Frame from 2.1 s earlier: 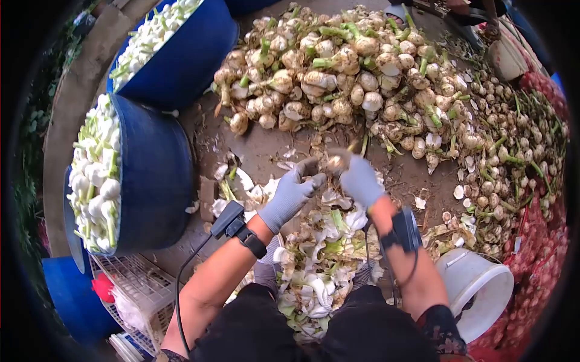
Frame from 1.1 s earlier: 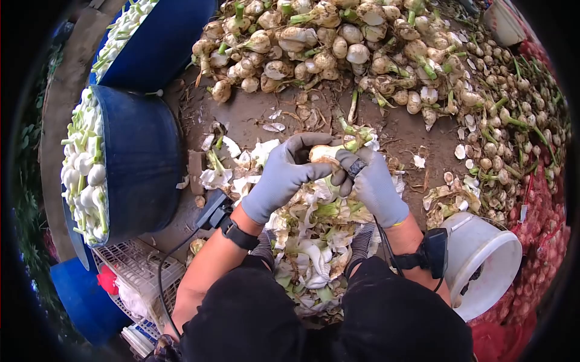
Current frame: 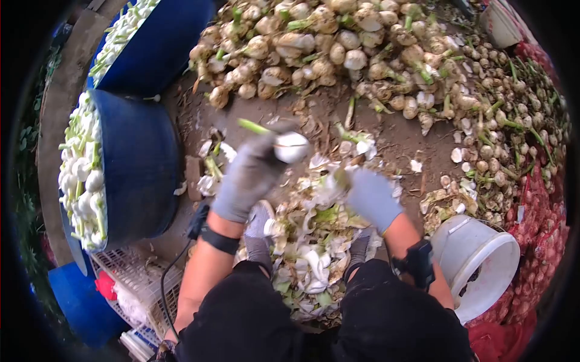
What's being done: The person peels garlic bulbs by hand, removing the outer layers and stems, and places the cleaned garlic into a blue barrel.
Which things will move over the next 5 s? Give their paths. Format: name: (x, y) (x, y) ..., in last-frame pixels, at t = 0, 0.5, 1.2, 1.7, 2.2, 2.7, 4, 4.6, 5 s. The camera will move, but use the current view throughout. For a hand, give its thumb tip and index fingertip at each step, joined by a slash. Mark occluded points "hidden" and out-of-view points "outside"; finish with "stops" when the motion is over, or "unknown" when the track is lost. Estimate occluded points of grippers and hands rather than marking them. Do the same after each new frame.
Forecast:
garlic bulb with green stem: hidden hidden (314, 169) (315, 166) (314, 161) (316, 167) (291, 160) (125, 23) hidden
left hand: (258, 126)/(280, 119) (289, 96)/(300, 88) (327, 185)/(322, 148) (322, 174)/(322, 152) (321, 170)/(320, 141) (320, 167)/(320, 151) (287, 153)/(295, 155) (120, 76)/(143, 53) (312, 151)/(305, 119)
right hand: (346, 190)/(345, 184) (379, 112)/(378, 104) (332, 165)/(324, 172) (338, 174)/(339, 175) (330, 172)/(330, 169) (327, 187)/(319, 179) (303, 165)/(302, 166) (352, 131)/(354, 117) (342, 117)/(339, 107)

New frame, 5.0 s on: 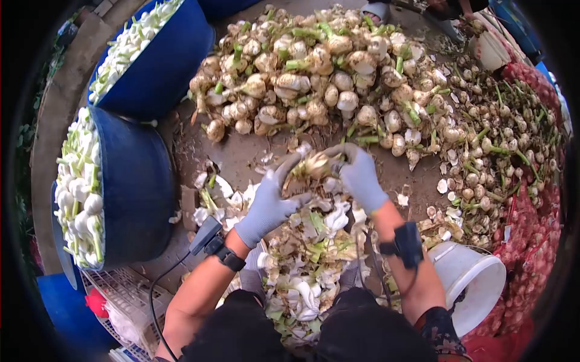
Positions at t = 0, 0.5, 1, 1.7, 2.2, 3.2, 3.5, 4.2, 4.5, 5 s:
garlic bulb with green stem: (313, 167) (310, 212) (310, 204) (306, 202) (294, 208) (267, 179) (114, 39) hidden hidden hidden
garlic bulb with green stem: hidden (349, 145) (349, 145) (349, 145) (349, 145) (349, 145) (349, 145) (313, 191) (305, 197) (318, 205)
left hand: (306, 193)/(299, 162) (319, 232)/(318, 193) (314, 215)/(315, 184) (295, 197)/(324, 196) (307, 205)/(305, 190) (247, 176)/(261, 167) (96, 94)/(128, 61) (319, 208)/(317, 189) (314, 207)/(307, 187) (330, 228)/(327, 184)
right hand: (334, 159)/(331, 150) (328, 210)/(319, 217) (330, 213)/(323, 202) (327, 206)/(325, 191) (316, 219)/(319, 213) (363, 207)/(362, 193) (342, 198)/(334, 182) (335, 196)/(331, 180) (333, 209)/(318, 192) (338, 200)/(329, 210)

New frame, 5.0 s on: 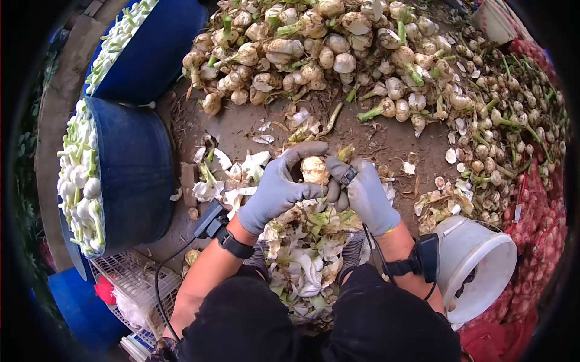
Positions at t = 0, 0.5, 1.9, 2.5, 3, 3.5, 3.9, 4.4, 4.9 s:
garlic bulb with green stem: (314, 169) (304, 164) (302, 167) (304, 177) (303, 176) hidden hidden hidden hidden
garlic bulb with thick green stem: (388, 108) (388, 108) (388, 108) (388, 108) (388, 108) (388, 108) (378, 113) (328, 166) (320, 156)
left hand: (326, 193)/(322, 146) (312, 172)/(306, 139) (316, 180)/(306, 148) (314, 194)/(311, 156) (291, 158)/(305, 152) (301, 140)/(311, 97) (317, 173)/(317, 155) (331, 183)/(334, 140) (326, 176)/(324, 132)
right hand: (334, 161)/(325, 174) (328, 169)/(323, 167) (329, 180)/(327, 168) (327, 180)/(329, 167) (345, 174)/(350, 167) (322, 167)/(315, 142) (375, 113)/(372, 108) (336, 146)/(332, 156) (339, 150)/(331, 158)

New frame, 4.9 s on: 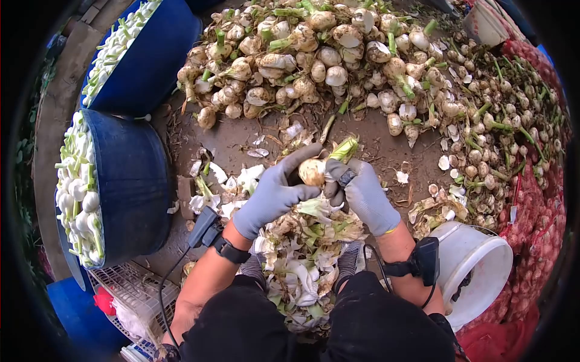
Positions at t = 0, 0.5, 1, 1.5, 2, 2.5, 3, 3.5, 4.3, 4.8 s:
garlic bulb with thick green stem: (313, 172) (303, 163) (303, 174) (264, 146) (73, 36) hidden hidden hidden hidden hidden
garlic bulb with green stem: hidden hidden hidden hidden hidden (329, 167) (322, 187) (319, 185) (312, 185) (306, 172)
left hand: (319, 191)/(317, 148) (317, 181)/(312, 150) (318, 175)/(321, 162) (237, 137)/(256, 129) (168, 59)/(200, 34) (330, 173)/(332, 158) (326, 202)/(326, 164) (322, 204)/(322, 166) (321, 193)/(321, 163) (312, 180)/(323, 167)
right hand: (331, 166)/(323, 173) (322, 175)/(317, 166) (313, 204)/(305, 190) (337, 240)/(329, 234) (416, 123)/(426, 113) (337, 179)/(337, 151) (334, 175)/(328, 183) (339, 188)/(327, 191) (332, 180)/(322, 186) (321, 182)/(320, 173)

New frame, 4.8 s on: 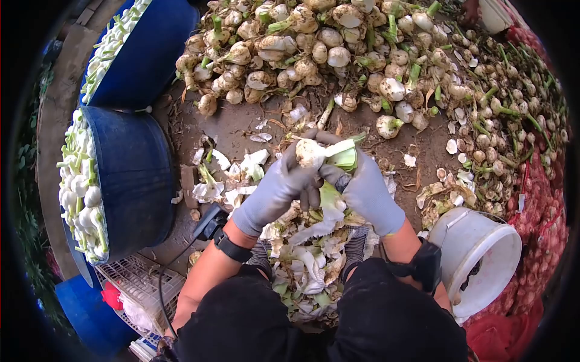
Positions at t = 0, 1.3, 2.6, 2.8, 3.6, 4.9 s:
garlic bulb with green stem: (309, 153) (84, 77) hidden hidden hidden hidden
garlic bulb with green stem: (347, 101) (347, 101) (317, 162) (315, 163) (306, 156) hidden
left hand: (316, 160)/(327, 147) (102, 92)/(118, 64) (325, 184)/(314, 122) (312, 168)/(302, 120) (310, 158)/(312, 139) (283, 109)/(293, 108)
right hand: (326, 164)/(324, 154) (333, 199)/(314, 177) (342, 155)/(332, 163) (336, 159)/(328, 165) (324, 180)/(316, 167) (402, 129)/(402, 113)

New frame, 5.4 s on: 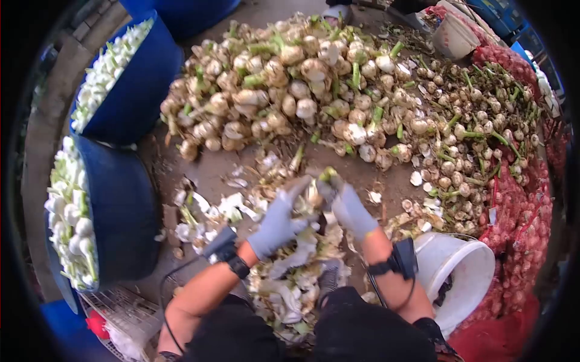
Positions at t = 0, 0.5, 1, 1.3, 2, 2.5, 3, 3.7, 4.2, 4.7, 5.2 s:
garlic bulb with short green stem: (315, 192) (328, 208) (313, 169) (295, 155) (279, 165) (252, 160) (103, 47) hidden hidden hidden hidden
garlic bulb with green stem: hidden hidden hidden hidden hidden hidden hidden (271, 167) (262, 164) (256, 160) (256, 165)
left hand: (311, 211)/(306, 180) (333, 232)/(343, 185) (307, 161)/(324, 148) (292, 153)/(312, 148) (275, 164)/(277, 143) (233, 145)/(247, 138) (126, 76)/(148, 65) (279, 179)/(274, 149) (270, 174)/(265, 146) (248, 144)/(267, 147) (260, 155)/(266, 176)
right hand: (318, 186)/(313, 177) (346, 203)/(334, 203) (339, 163)/(332, 167) (314, 154)/(310, 145) (314, 148)/(313, 138) (304, 151)/(301, 141) (279, 167)/(268, 146) (283, 163)/(278, 162) (274, 160)/(271, 169) (278, 167)/(276, 159) (277, 165)/(272, 164)

